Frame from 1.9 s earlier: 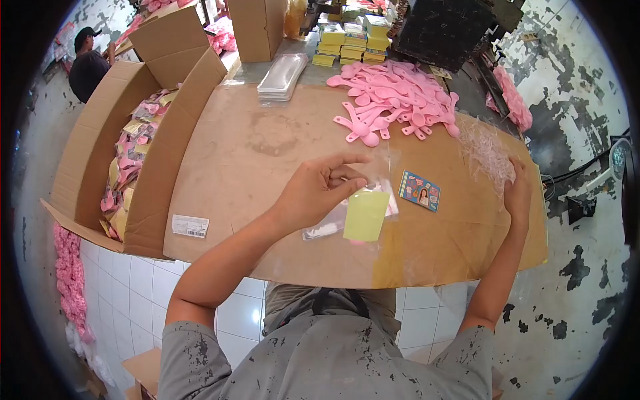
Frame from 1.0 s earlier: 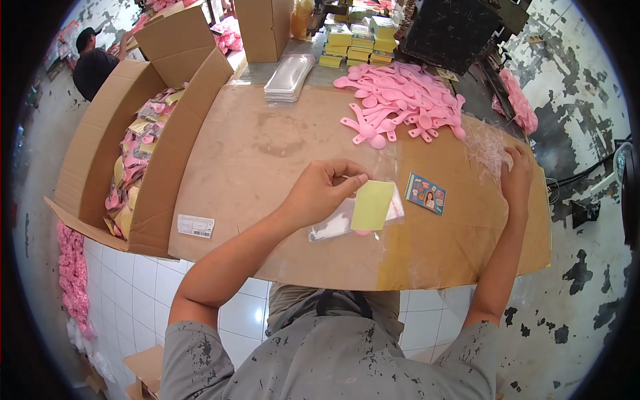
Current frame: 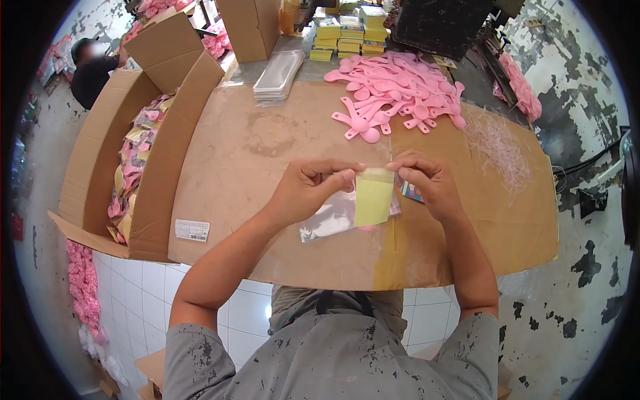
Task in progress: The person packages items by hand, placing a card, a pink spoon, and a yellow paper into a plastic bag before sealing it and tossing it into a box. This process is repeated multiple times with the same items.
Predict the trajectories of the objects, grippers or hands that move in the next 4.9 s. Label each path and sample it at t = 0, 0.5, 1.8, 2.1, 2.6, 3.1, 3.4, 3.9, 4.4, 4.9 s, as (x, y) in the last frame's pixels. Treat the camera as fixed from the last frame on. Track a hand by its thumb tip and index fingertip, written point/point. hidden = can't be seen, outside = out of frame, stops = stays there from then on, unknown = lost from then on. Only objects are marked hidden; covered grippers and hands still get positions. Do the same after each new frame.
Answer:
blue picture card with yellow back: (412, 193) hidden (428, 188) (407, 194) (395, 193) (385, 197) (382, 179) (340, 199) (329, 203) (340, 208)
clear plastic bag: (335, 216) (335, 216) (353, 208) (351, 206) (350, 186) (351, 202) (348, 206) (347, 204) (342, 203) (345, 208)
left hand: (351, 175)/(359, 168) (353, 177)/(361, 169) (356, 189)/(355, 176) (354, 185)/(354, 176) (350, 172)/(350, 162) (363, 195)/(367, 172) (360, 186)/(363, 163) (356, 183)/(359, 164) (352, 180)/(354, 169) (356, 182)/(361, 170)
right hand: (399, 173)/(390, 169) (391, 182)/(386, 162) (432, 181)/(435, 173) (413, 189)/(412, 179) (399, 186)/(397, 173) (396, 191)/(390, 172) (403, 175)/(402, 161) (375, 183)/(373, 172) (365, 139)/(366, 131) (399, 144)/(397, 128)

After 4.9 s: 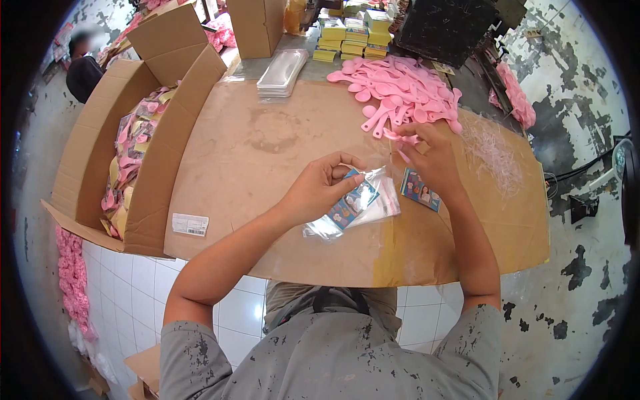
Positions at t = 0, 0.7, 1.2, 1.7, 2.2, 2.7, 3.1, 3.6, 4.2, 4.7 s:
blue picture card with yellow back: (352, 202) (356, 208) (361, 222) (383, 203) (363, 218) (358, 215) (357, 222) (359, 225) (363, 200) (363, 196)
clear plastic bag: (348, 205) (353, 210) (354, 217) (378, 198) (363, 213) (358, 211) (357, 219) (359, 222) (363, 200) (363, 196)
pink plastic spoon: (402, 138) (391, 162) (352, 220) (373, 213) (353, 242) (340, 241) (332, 240) (336, 245) (358, 225) (359, 222)
left hand: (360, 180)/(364, 169) (367, 187)/(373, 176) (370, 192)/(384, 185) (371, 197)/(382, 166) (365, 189)/(373, 161) (366, 192)/(376, 161) (368, 192)/(379, 167) (367, 195)/(378, 169) (360, 170)/(368, 158) (360, 171)/(369, 164)
right hand: (401, 146)/(400, 130) (396, 160)/(400, 126) (392, 184)/(382, 180) (398, 178)/(394, 163) (386, 166)/(387, 155) (419, 157)/(420, 152) (414, 179)/(420, 169) (429, 156)/(432, 152) (509, 166)/(510, 159) (383, 178)/(377, 167)

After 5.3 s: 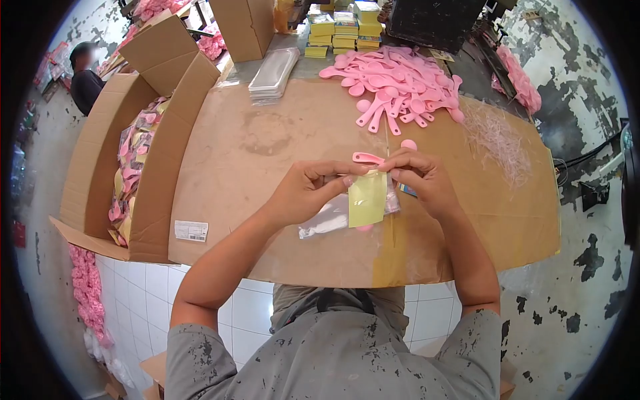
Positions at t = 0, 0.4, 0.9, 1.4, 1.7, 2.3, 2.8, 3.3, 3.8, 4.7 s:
blue picture card with yellow back: (367, 200) (366, 200) (360, 191) (224, 82) hidden hidden hidden hidden hidden hidden
clear plastic bag: (367, 200) (366, 202) (360, 193) (233, 80) hidden hidden hidden hidden hidden hidden
pink plastic spoon: (364, 227) (363, 230) (360, 221) (263, 74) hidden hidden hidden hidden hidden hidden
pink plastic spoon: (409, 146) (409, 146) (409, 146) (409, 146) (409, 146) (409, 146) (409, 146) (409, 146) (409, 146) (399, 169)
blue picture card with yellow back: (408, 190) (408, 190) (408, 190) (408, 190) (422, 190) (454, 162) (383, 200) (383, 180) (348, 201) (338, 203)
clear plastic bag: (330, 218) (330, 218) (330, 218) (330, 218) (330, 218) (347, 203) (337, 196) (328, 205) (338, 209) (328, 210)
left hand: (350, 180)/(364, 171) (352, 180)/(364, 172) (345, 168)/(358, 155) (212, 106)/(221, 90) (339, 162)/(338, 138) (352, 176)/(350, 167) (345, 165)/(341, 150) (354, 179)/(350, 146) (359, 196)/(364, 159) (358, 187)/(364, 165)
right hand: (392, 175)/(383, 169) (387, 180)/(382, 171) (380, 192)/(372, 170) (429, 156)/(429, 143) (435, 184)/(436, 169) (463, 156)/(463, 152) (396, 191)/(389, 182) (401, 171)/(401, 150) (377, 187)/(378, 178) (420, 166)/(411, 168)

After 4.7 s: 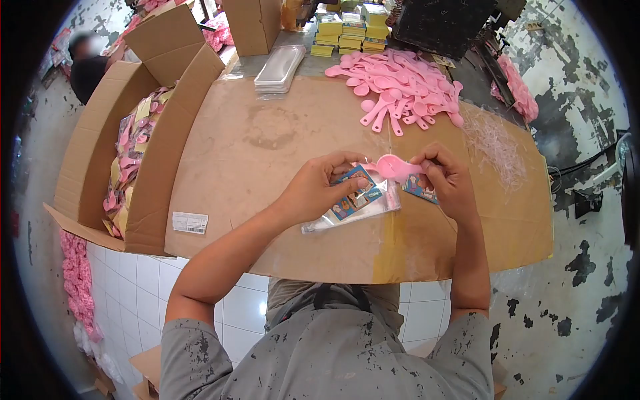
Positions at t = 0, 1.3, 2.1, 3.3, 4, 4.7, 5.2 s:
pink plastic spoon: (404, 167) (383, 200) hidden hidden hidden hidden hidden
blue picture card with yellow back: (353, 194) hidden (356, 236) (363, 216) (371, 205) (377, 201) (375, 198)
clear plastic bag: (349, 198) (385, 186) (358, 231) (364, 212) (370, 202) (375, 202) (374, 197)
left hand: (364, 183)/(370, 162) (372, 214)/(391, 173) (369, 207)/(380, 164) (366, 186)/(373, 158) (365, 175)/(371, 165) (357, 177)/(369, 171) (356, 172)/(369, 165)
right hand: (423, 166)/(415, 167) (411, 171)/(409, 163) (384, 166)/(387, 155) (514, 154)/(517, 138) (390, 179)/(383, 171) (400, 181)/(391, 174) (389, 191)/(382, 165)

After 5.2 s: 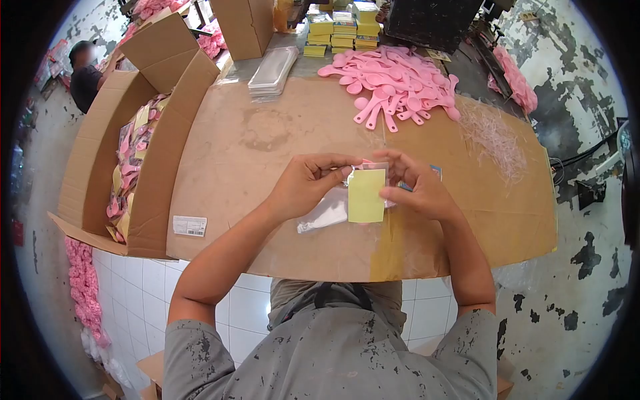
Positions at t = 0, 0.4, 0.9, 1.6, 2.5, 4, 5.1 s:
pink plastic spoon: (368, 162) (368, 162) (368, 162) (368, 162) (368, 162) (330, 214) hidden
blue picture card with yellow back: (366, 195) (362, 176) hidden hidden hidden hidden hidden
clear plastic bag: (366, 194) (362, 176) hidden hidden hidden hidden hidden
blue picture card with yellow back: (420, 179) (420, 179) (420, 178) (403, 164) (336, 195) (324, 221) (325, 228)
clear plastic bag: (328, 212) (328, 212) (328, 212) (346, 192) (339, 202) (335, 214) (348, 217)
left hand: (348, 170)/(361, 163) (347, 175)/(352, 164) (333, 153)/(327, 134) (356, 175)/(352, 155) (353, 178)/(357, 158) (355, 181)/(368, 167) (351, 193)/(362, 154)
right hand: (381, 187)/(375, 162) (391, 172)/(382, 152) (428, 176)/(429, 160) (412, 161)/(412, 149) (376, 175)/(368, 169) (370, 172)/(361, 159) (368, 158)/(369, 150)

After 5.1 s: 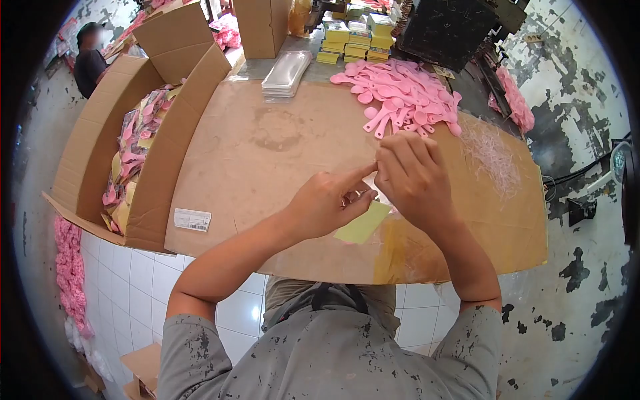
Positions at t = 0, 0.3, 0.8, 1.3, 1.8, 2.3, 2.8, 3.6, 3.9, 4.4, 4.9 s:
pink plastic spoon: hidden hidden hidden hidden (376, 226) (371, 228) (364, 193) hidden hidden hidden hidden
blue picture card with yellow back: (362, 223) (364, 213) (371, 201) (376, 197) (379, 200) (376, 200) (361, 158) hidden hidden hidden hidden
clear plastic bag: (363, 219) (364, 210) (371, 201) (376, 197) (379, 200) (376, 201) (361, 160) hidden hidden hidden hidden
blue picture card with yellow back: (423, 191) (423, 191) (423, 191) (423, 191) (423, 191) (423, 191) (423, 191) (428, 187) (427, 176) (405, 185) (411, 175)
clear plastic bag: hidden hidden (352, 212) (352, 212) (352, 212) (352, 212) (352, 212) (361, 202) (361, 199) (361, 193) (356, 199)
left hand: (364, 197)/(377, 160) (366, 187)/(377, 160) (367, 172)/(371, 156) (363, 174)/(368, 164) (357, 183)/(371, 176) (361, 180)/(368, 174) (345, 164)/(350, 153) (357, 189)/(356, 176) (353, 183)/(354, 177) (359, 184)/(359, 171) (366, 183)/(364, 162)
right hand: (384, 165)/(386, 158) (473, 161)/(471, 161) (465, 165)/(464, 146) (395, 177)/(391, 168) (401, 180)/(395, 175) (396, 183)/(391, 170) (403, 175)/(398, 152) (431, 185)/(433, 177) (435, 169)/(436, 160) (405, 182)/(402, 171) (408, 175)/(407, 160)

